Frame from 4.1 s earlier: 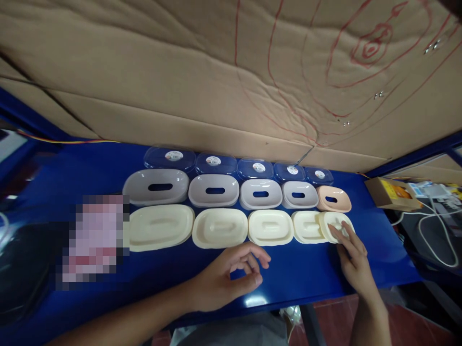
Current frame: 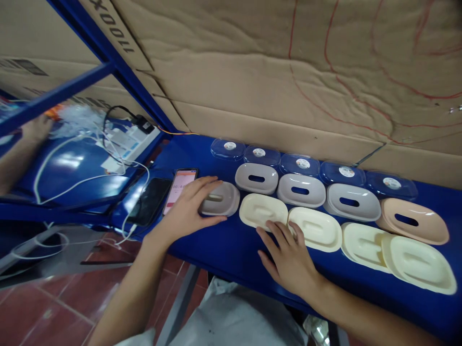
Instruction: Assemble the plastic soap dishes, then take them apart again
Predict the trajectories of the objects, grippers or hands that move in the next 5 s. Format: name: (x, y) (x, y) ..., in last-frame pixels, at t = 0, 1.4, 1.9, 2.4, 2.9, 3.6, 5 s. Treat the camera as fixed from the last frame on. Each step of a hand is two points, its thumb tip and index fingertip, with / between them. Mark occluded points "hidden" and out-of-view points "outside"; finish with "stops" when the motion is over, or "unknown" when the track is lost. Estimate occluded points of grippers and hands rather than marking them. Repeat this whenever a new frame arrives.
grey slotted soap dish insert: (220, 198) (223, 200) (218, 201) (218, 201) (218, 201) (220, 202) (220, 149)
clear lid with sticker: (227, 149) (227, 149) (229, 149) (213, 166) (220, 198) (219, 197) (219, 144)
left hand: (226, 216)/(223, 182) (227, 218)/(227, 185) (232, 162)/(234, 138) (217, 186)/(216, 150) (221, 218)/(223, 179) (219, 217)/(221, 179) (257, 197)/(263, 172)

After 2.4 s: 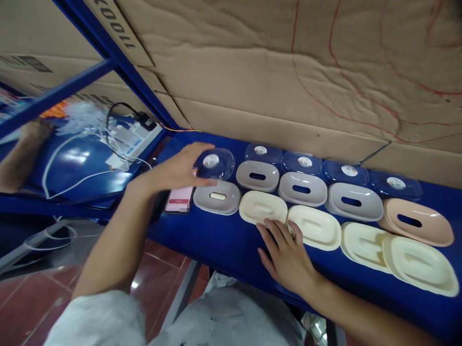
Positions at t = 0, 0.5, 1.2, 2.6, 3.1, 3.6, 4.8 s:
grey slotted soap dish insert: (217, 197) (217, 197) (221, 199) (217, 145) stops
grey slotted soap dish insert: (258, 176) (258, 176) (258, 176) (258, 176) (252, 176) (260, 207) (260, 202)
clear lid with sticker: (214, 163) (221, 196) (220, 194) (217, 141) stops
left hand: (218, 183)/(217, 148) (221, 215)/(224, 176) (220, 214)/(223, 177) (258, 195)/(265, 170) (249, 195)/(249, 161) (249, 223)/(257, 190) (259, 175)/(260, 151)
right hand: (260, 247)/(258, 225) (260, 246)/(257, 225) (261, 246)/(257, 225) (260, 248)/(255, 225) (264, 245)/(263, 221) (270, 245)/(267, 234) (261, 247)/(256, 231)

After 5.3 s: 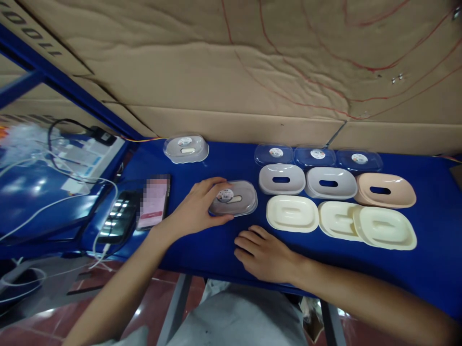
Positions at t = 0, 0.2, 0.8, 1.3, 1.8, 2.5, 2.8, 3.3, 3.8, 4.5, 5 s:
grey slotted soap dish insert: (235, 200) (236, 200) (230, 159) (224, 149) stops
grey slotted soap dish insert: (282, 179) (282, 179) (282, 179) (282, 179) (282, 179) (281, 185) (261, 205) (258, 207) (253, 202) (248, 195) (248, 197)
clear lid with sticker: (233, 197) (234, 197) (228, 155) (223, 145) stops
cream soap dish base: (235, 202) (237, 202) (229, 163) (224, 152) stops
cream soap dish base: (292, 213) (292, 213) (292, 213) (292, 213) (253, 214) (260, 215) (259, 212) (261, 210) (255, 206) (250, 198) (250, 200)
left hand: (231, 214)/(231, 186) (231, 214)/(231, 187) (224, 168)/(227, 154) (271, 214)/(282, 202) (241, 233)/(247, 217) (243, 229)/(250, 186) (246, 227)/(247, 181) (246, 229)/(250, 186) (243, 221)/(245, 183) (240, 214)/(240, 180) (236, 216)/(245, 192)
right hand: (240, 255)/(239, 254) (240, 255)/(238, 253) (239, 257)/(235, 251) (237, 276)/(237, 272) (272, 206)/(264, 194) (287, 201)/(292, 177) (272, 225)/(272, 209) (269, 225)/(267, 209) (263, 221)/(260, 206) (260, 213)/(252, 202) (260, 216)/(248, 204)

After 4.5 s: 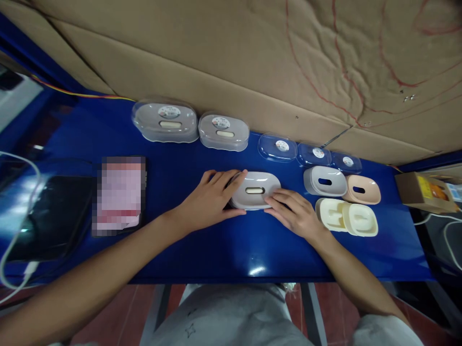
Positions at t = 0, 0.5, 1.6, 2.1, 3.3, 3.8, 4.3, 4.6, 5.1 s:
grey slotted soap dish insert: (255, 190) (254, 192) (252, 199) (253, 199) (269, 153) (269, 145) stops
grey slotted soap dish insert: (326, 181) (326, 181) (326, 181) (326, 181) (326, 181) (326, 181) (326, 181) (326, 181) (310, 180)
clear lid with sticker: (278, 148) (278, 148) (277, 147) (281, 162) (270, 150) (271, 142) stops
cream soap dish base: (254, 193) (254, 195) (252, 201) (253, 201) (268, 157) (268, 149) stops
cream soap dish base: (331, 213) (331, 213) (331, 213) (331, 213) (331, 213) (331, 213) (317, 212) (274, 206) (265, 209)
left hand: (244, 210)/(248, 174) (238, 213)/(251, 187) (236, 216)/(249, 193) (237, 218)/(245, 170) (238, 204)/(251, 180) (239, 204)/(249, 183) (240, 206)/(255, 192) (244, 220)/(260, 208) (241, 221)/(257, 202)
right hand: (268, 210)/(264, 199) (267, 213)/(260, 201) (282, 169)/(286, 143) (278, 180)/(286, 155) (275, 169)/(273, 147) (294, 190)/(296, 165) (289, 233)/(288, 217) (261, 246)/(250, 226) (313, 192)/(315, 173)

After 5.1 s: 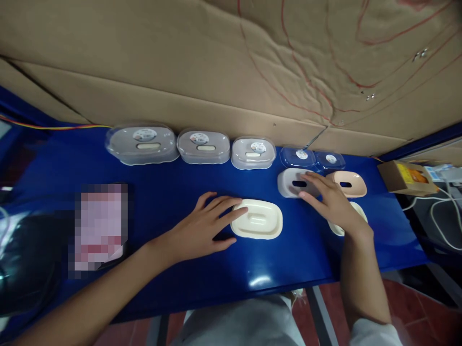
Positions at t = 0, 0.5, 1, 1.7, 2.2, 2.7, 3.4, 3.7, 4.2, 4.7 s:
grey slotted soap dish insert: (297, 183) (274, 186) (252, 210) (253, 210) (250, 211) (250, 212) (250, 217) (249, 218) (248, 218) (268, 204)
clear lid with sticker: (298, 157) (298, 157) (298, 157) (298, 157) (298, 157) (292, 175) (250, 213) (249, 216) (249, 215) (269, 201)
cream soap dish base: (256, 218) (255, 220) (253, 213) (252, 212) (250, 213) (250, 214) (250, 219) (248, 220) (247, 220) (267, 207)
left hand: (233, 235)/(246, 213) (233, 232)/(244, 206) (233, 228)/(239, 192) (235, 229)/(242, 198) (233, 227)/(241, 201) (232, 230)/(241, 197) (235, 238)/(239, 190) (235, 237)/(240, 194) stops
right hand: (301, 194)/(301, 175) (281, 207)/(284, 177) (267, 230)/(261, 198) (266, 229)/(261, 193) (287, 184)/(294, 161) (289, 193)/(297, 167) (262, 235)/(252, 207) (261, 237)/(250, 209) (259, 239)/(250, 210) (279, 220)/(271, 196)

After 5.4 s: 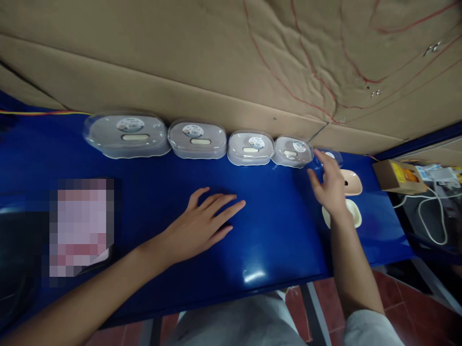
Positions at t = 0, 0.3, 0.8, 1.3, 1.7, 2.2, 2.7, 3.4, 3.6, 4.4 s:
peach slotted soap dish insert: (350, 182) (350, 182) (344, 182) (309, 184) (277, 185) (272, 187) (260, 197) (244, 206) stops
cream soap dish base: (351, 213) (340, 214) (276, 209) (276, 209) (254, 224) (248, 224) (234, 212) (246, 208) stops
left hand: (229, 222)/(244, 204) (231, 223)/(245, 207) (232, 228)/(248, 214) (235, 234)/(251, 221) (234, 237)/(240, 221) (228, 235)/(243, 208) (231, 224)/(233, 186) (232, 228)/(235, 189) (231, 230)/(233, 189) (229, 230)/(234, 194)
right hand: (312, 170)/(314, 152) (339, 216)/(339, 206) (330, 199)/(330, 182) (302, 202)/(300, 182) (278, 204)/(273, 177) (280, 204)/(279, 175) (267, 216)/(271, 184) (257, 223)/(253, 193) (255, 225)/(252, 192) (318, 170)/(331, 157)

